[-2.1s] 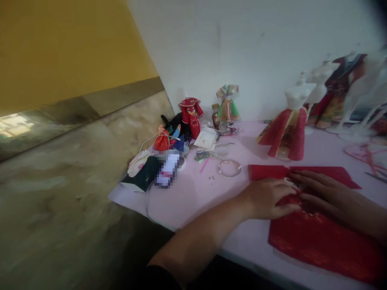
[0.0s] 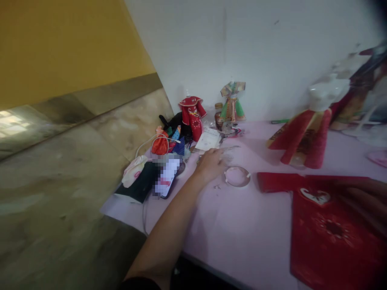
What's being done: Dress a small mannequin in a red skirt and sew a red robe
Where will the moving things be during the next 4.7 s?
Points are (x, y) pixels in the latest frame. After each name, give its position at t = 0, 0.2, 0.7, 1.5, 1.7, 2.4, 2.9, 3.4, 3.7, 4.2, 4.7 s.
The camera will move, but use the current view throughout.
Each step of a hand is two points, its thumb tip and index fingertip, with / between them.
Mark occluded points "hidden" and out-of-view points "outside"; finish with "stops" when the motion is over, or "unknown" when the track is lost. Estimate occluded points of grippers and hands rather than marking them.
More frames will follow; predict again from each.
thin pale tape ring: (237, 176) (237, 176) (237, 176) (202, 185) (193, 184) (187, 181) stops
left hand: (223, 161)/(225, 154) (220, 161)/(223, 157) (212, 156)/(214, 157) (179, 131)/(184, 137) (181, 132)/(187, 137) (214, 163)/(218, 162) (217, 172)/(223, 166) (218, 172)/(223, 167) (218, 172)/(222, 168) (218, 171)/(221, 169) (216, 164)/(217, 163)

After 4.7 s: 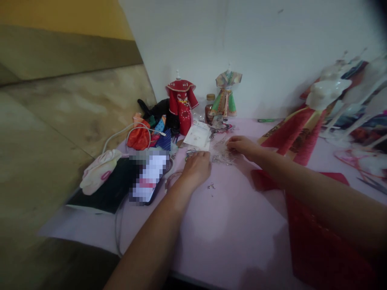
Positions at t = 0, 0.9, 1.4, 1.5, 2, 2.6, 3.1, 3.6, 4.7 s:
clear sheet of pearl stickers: (220, 153) (221, 154) (220, 153) (220, 153) (221, 154) (220, 155) (218, 157) (213, 157) (200, 141)
left hand: (209, 162)/(209, 160) (213, 159)/(215, 155) (207, 156)/(210, 150) (207, 155)/(208, 147) (212, 157)/(211, 148) (213, 154)/(208, 145) (209, 159)/(212, 150) (203, 160)/(206, 155) (196, 149)/(195, 142)
right hand: (227, 149)/(229, 148) (226, 151)/(228, 150) (225, 151)/(230, 152) (226, 151)/(230, 151) (227, 151)/(231, 150) (228, 153)/(230, 152) (225, 153)/(227, 155) stops

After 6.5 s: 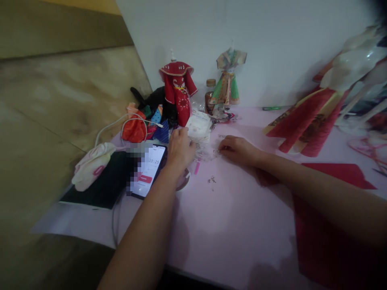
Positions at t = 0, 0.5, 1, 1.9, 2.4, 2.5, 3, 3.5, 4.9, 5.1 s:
clear sheet of pearl stickers: (203, 150) (210, 151) (203, 153) (199, 149) (197, 145) (196, 145) (198, 143) (199, 145) stops
left hand: (192, 141)/(192, 132) (207, 150)/(213, 148) (195, 149)/(194, 145) (189, 149)/(188, 139) (190, 147)/(190, 135) (192, 145)/(190, 133) (195, 146)/(196, 137) (195, 149)/(197, 137) (199, 150)/(202, 149) (198, 150)/(201, 147)
right hand: (222, 151)/(220, 154) (224, 149)/(225, 151) (231, 132)/(227, 133) (214, 153)/(207, 152) (203, 159)/(203, 157) (203, 158)/(204, 156) (204, 156)/(204, 156) (205, 158)/(207, 159) (209, 157)/(209, 156) (212, 157)/(211, 156)

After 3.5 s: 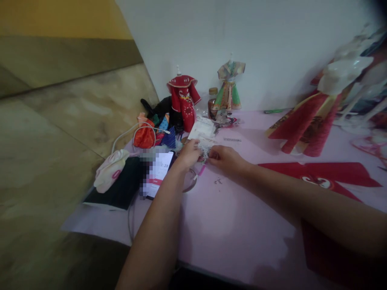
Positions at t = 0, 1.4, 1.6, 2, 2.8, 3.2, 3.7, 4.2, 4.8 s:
clear sheet of pearl stickers: (204, 148) (206, 149) (206, 149) (207, 150) (204, 150) (206, 149) (207, 149) (209, 148) (213, 148)
thin pearl trim strip: hidden hidden hidden (219, 153) (230, 151) (240, 144) (238, 146) (248, 151) (267, 167)
left hand: (201, 152)/(202, 141) (205, 153)/(207, 152) (204, 153)/(206, 151) (202, 152)/(205, 151) (200, 152)/(203, 151) (200, 151)/(203, 150) (200, 152)/(202, 151) (199, 151)/(200, 151) (208, 147)/(206, 142)
right hand: (210, 160)/(212, 161) (214, 160)/(214, 159) (217, 160)/(216, 158) (222, 156)/(221, 152) (230, 151)/(231, 151) (240, 139)/(241, 144) (237, 145)/(236, 145) (247, 148)/(245, 149) (272, 163)/(265, 162)

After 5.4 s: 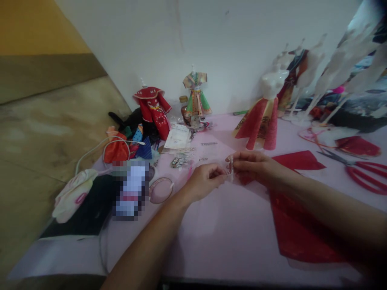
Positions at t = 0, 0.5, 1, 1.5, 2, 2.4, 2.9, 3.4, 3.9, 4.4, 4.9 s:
thin pearl trim strip: (230, 167) (231, 168) (228, 169) (229, 170) (227, 170) (214, 164) (208, 167) (209, 168) (224, 167) (228, 176) (208, 163)
left hand: (225, 178)/(226, 179) (228, 177)/(227, 179) (231, 176)/(226, 180) (230, 174)/(225, 178) (226, 170)/(222, 174) (202, 157)/(197, 160) (202, 157)/(195, 163) (202, 157)/(195, 164) (205, 156)/(197, 151) (224, 172)/(215, 160) (211, 167)/(206, 162)
right hand: (233, 164)/(230, 163) (233, 177)/(224, 163) (237, 179)/(226, 173) (240, 178)/(227, 176) (240, 177)/(237, 181) (237, 177)/(232, 182) (229, 179)/(228, 176) (227, 176)/(222, 168) (228, 173)/(220, 166) (232, 183)/(221, 183) (236, 159)/(234, 160)

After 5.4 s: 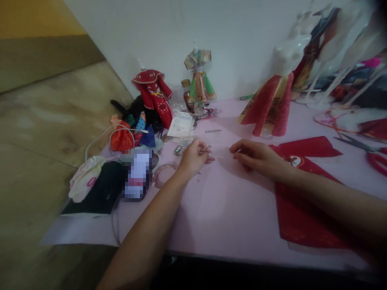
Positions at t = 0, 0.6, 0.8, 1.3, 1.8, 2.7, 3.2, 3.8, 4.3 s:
thin pearl trim strip: (207, 151) (206, 148) (208, 149) (215, 149) (205, 144) (209, 141) (211, 146) (217, 150) (224, 152)
left hand: (209, 153)/(206, 149) (207, 154)/(204, 149) (209, 149)/(204, 147) (214, 156)/(215, 149) (202, 147)/(206, 139) (207, 144)/(207, 137) (205, 144)/(206, 149) (213, 146)/(214, 149) (228, 158)/(226, 151)
right hand: (235, 156)/(232, 154) (237, 154)/(236, 154) (238, 152)/(237, 153) (235, 154)/(234, 155) (236, 152)/(235, 154) (238, 149)/(236, 152) (242, 159)/(239, 163) (269, 201)/(252, 193) (279, 192)/(265, 185)

